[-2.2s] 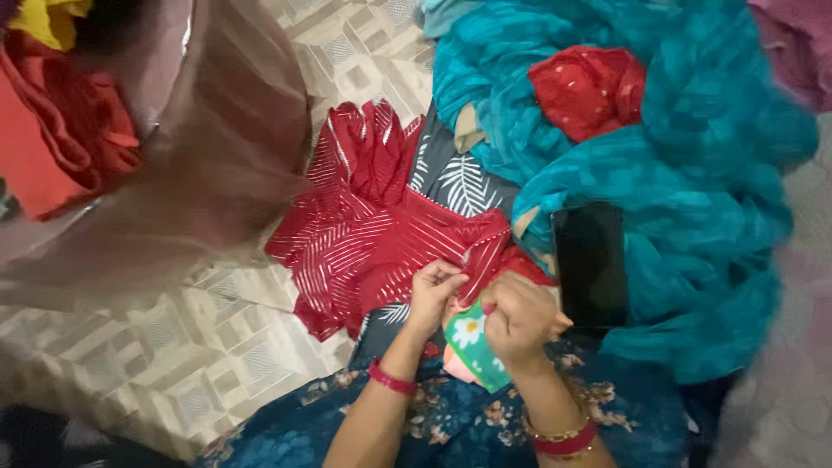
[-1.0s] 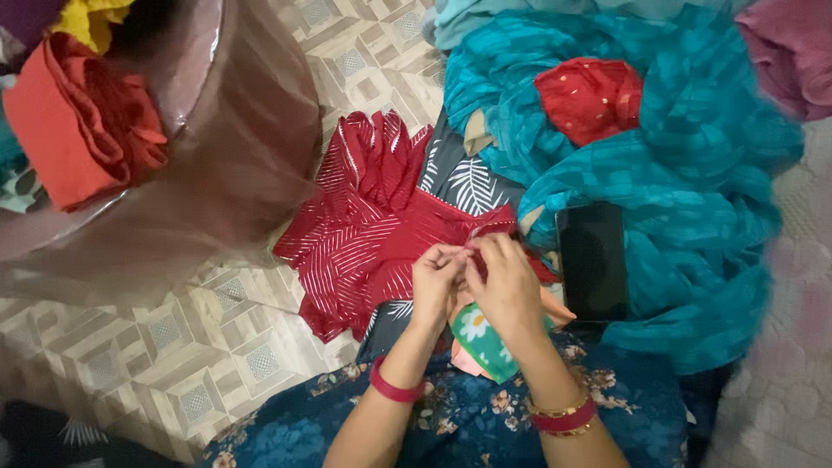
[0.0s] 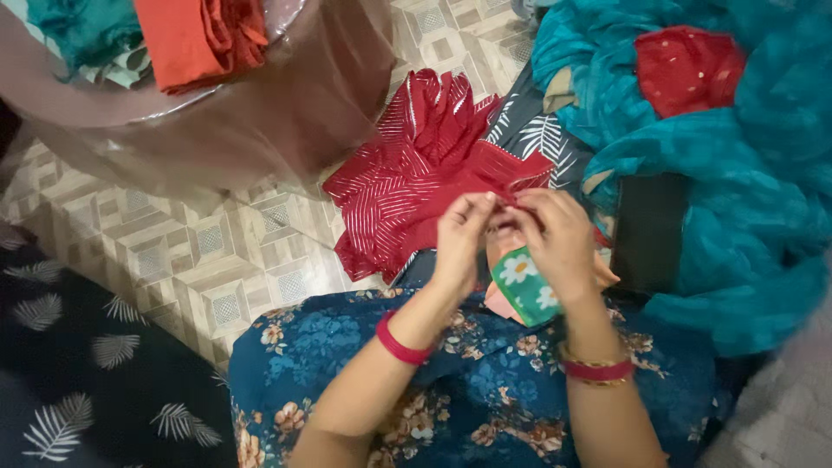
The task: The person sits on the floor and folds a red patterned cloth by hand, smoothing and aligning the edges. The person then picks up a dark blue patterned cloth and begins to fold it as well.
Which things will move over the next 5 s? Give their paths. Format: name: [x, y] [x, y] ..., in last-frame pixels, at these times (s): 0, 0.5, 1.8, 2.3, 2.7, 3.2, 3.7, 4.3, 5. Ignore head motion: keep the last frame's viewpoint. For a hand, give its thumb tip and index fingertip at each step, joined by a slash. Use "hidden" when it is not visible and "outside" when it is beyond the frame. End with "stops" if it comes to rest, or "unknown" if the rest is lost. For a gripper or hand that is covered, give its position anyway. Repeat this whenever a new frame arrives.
red cloth with white line pattern: [419, 182] [435, 186] [430, 182] [450, 172] [438, 174] [461, 158] [458, 177] [447, 173] [446, 166]
left hand: [486, 198]/[494, 202] [489, 248]/[491, 226] [654, 187]/[715, 153] [458, 192]/[467, 183] [605, 185]/[593, 114] [681, 171]/[699, 131] [490, 237]/[486, 231] [481, 209]/[484, 197] [493, 156]/[480, 195]
right hand: [514, 210]/[520, 202] [588, 249]/[587, 253] [550, 226]/[549, 220] [557, 212]/[563, 210] [550, 224]/[556, 224] [570, 212]/[571, 196] [550, 211]/[559, 208] [552, 209]/[561, 205] [558, 211]/[566, 208]

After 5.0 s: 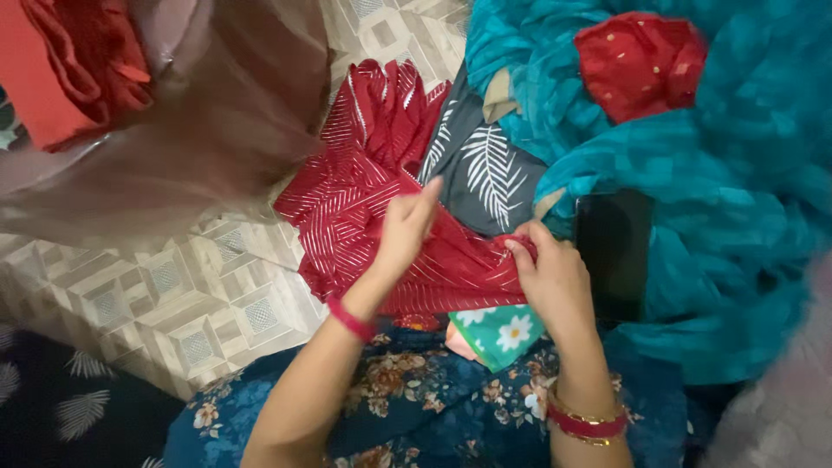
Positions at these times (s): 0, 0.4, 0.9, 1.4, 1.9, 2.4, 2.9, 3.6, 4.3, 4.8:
red cloth with white line pattern: [383, 202] [386, 210] [385, 209] [381, 207] [389, 199] [385, 200] [389, 217] [389, 207] [387, 207] [403, 202]
left hand: [434, 185]/[425, 229] [421, 230]/[412, 268] [434, 236]/[420, 270] [552, 202]/[586, 189] [585, 162]/[604, 161] [473, 201]/[459, 260] [449, 258]/[439, 297] [585, 169]/[593, 182] [639, 165]/[656, 137] [447, 241]/[479, 221]
right hand: [511, 242]/[522, 236] [505, 241]/[516, 238] [500, 240]/[511, 238] [521, 244]/[550, 220] [526, 244]/[538, 251] [528, 232]/[538, 235] [530, 231]/[541, 228] [531, 252]/[543, 260] [526, 253]/[540, 233] [556, 216]/[563, 216]

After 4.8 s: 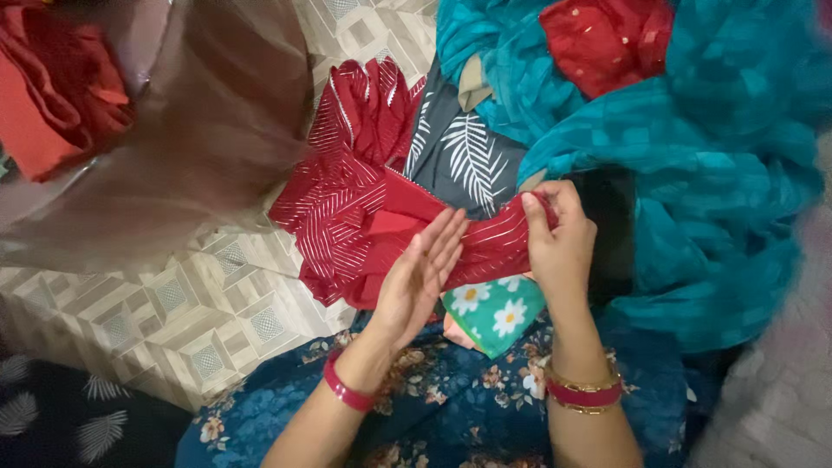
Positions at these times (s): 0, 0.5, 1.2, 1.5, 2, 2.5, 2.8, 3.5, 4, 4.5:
red cloth with white line pattern: [374, 199] [369, 204] [364, 213] [358, 206] [365, 208] [376, 211] stops
left hand: [417, 233]/[452, 210] [432, 224]/[461, 197] [498, 171]/[563, 136] [415, 235]/[459, 212] [431, 215]/[438, 199] [375, 198]/[380, 185] [394, 214]/[389, 200] [390, 221]/[389, 215] [387, 234]/[384, 224] [383, 233]/[382, 226]
right hand: [528, 196]/[536, 195] [513, 205]/[518, 200] [504, 221]/[517, 213] [510, 210]/[513, 207] [512, 208]/[513, 209] [524, 202]/[520, 200] [521, 203]/[519, 202] [496, 219]/[498, 219] [498, 210]/[501, 206] [503, 207]/[505, 204]

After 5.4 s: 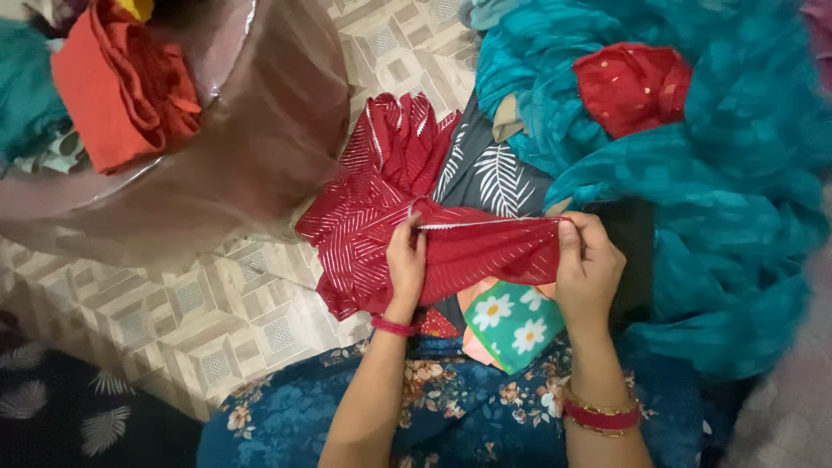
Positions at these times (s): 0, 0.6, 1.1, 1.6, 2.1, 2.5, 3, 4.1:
left hand: [421, 232]/[417, 214] [420, 223]/[421, 217] [419, 214]/[418, 209] [418, 212]/[420, 209] [412, 205]/[407, 185] [538, 221]/[565, 199] [547, 222]/[574, 206] [465, 248]/[472, 231]
right hand: [566, 220]/[562, 221] [567, 213]/[560, 213] [531, 225]/[533, 222] [521, 227]/[522, 227] [540, 220]/[539, 220] [510, 235]/[512, 216] [510, 246]/[512, 224] [519, 227]/[518, 224]

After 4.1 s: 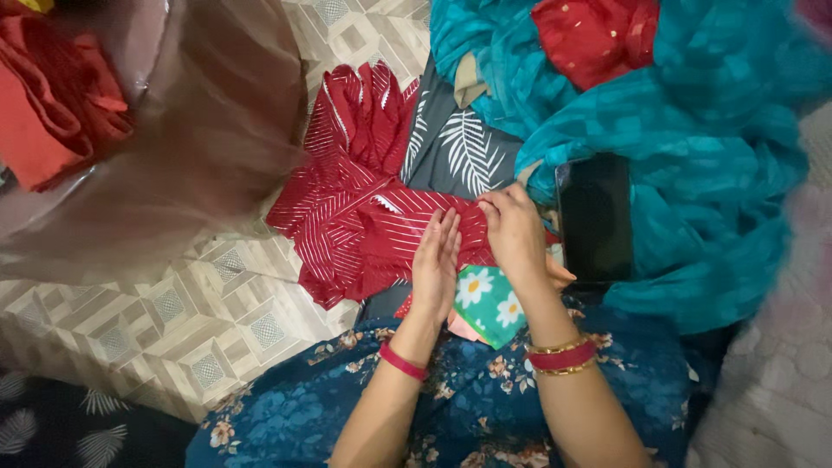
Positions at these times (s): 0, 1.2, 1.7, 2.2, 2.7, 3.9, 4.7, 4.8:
red cloth with white line pattern: [372, 195] [368, 196] [371, 197] [369, 198] [374, 206] [367, 193] [384, 212] [378, 215]
left hand: [432, 230]/[440, 209] [511, 2]/outside [408, 239]/[434, 226] [439, 236]/[454, 219] [486, 206]/[540, 177] [527, 173]/[548, 140] [376, 129]/[393, 113] [341, 75]/[343, 52]
right hand: [484, 201]/[483, 198] [500, 192]/[500, 190] [498, 185]/[496, 184] [483, 211]/[484, 211] [500, 224]/[501, 215] [493, 213]/[495, 196] [494, 203]/[496, 200] [495, 207]/[496, 203]

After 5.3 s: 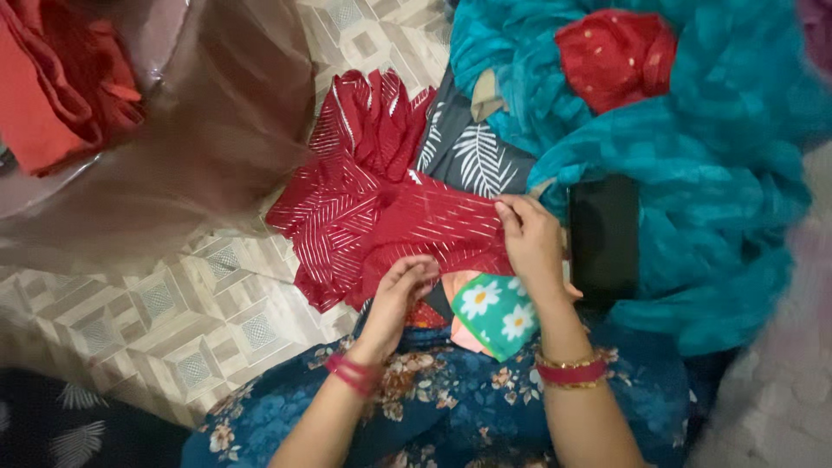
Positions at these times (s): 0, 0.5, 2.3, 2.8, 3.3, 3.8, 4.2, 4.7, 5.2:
red cloth with white line pattern: [382, 195] [384, 197] [390, 229] [368, 209] stops
left hand: [418, 267]/[431, 259] [434, 275]/[442, 266] [333, 65]/[369, 63] [442, 275]/[449, 263] [433, 262]/[438, 253] stops
right hand: [501, 205]/[500, 201] [503, 207]/[502, 201] [494, 222]/[493, 215] [492, 208]/[492, 200] [494, 211]/[494, 205] [492, 215]/[490, 208] [491, 215]/[490, 209] [486, 218]/[483, 212] [483, 217]/[481, 212]

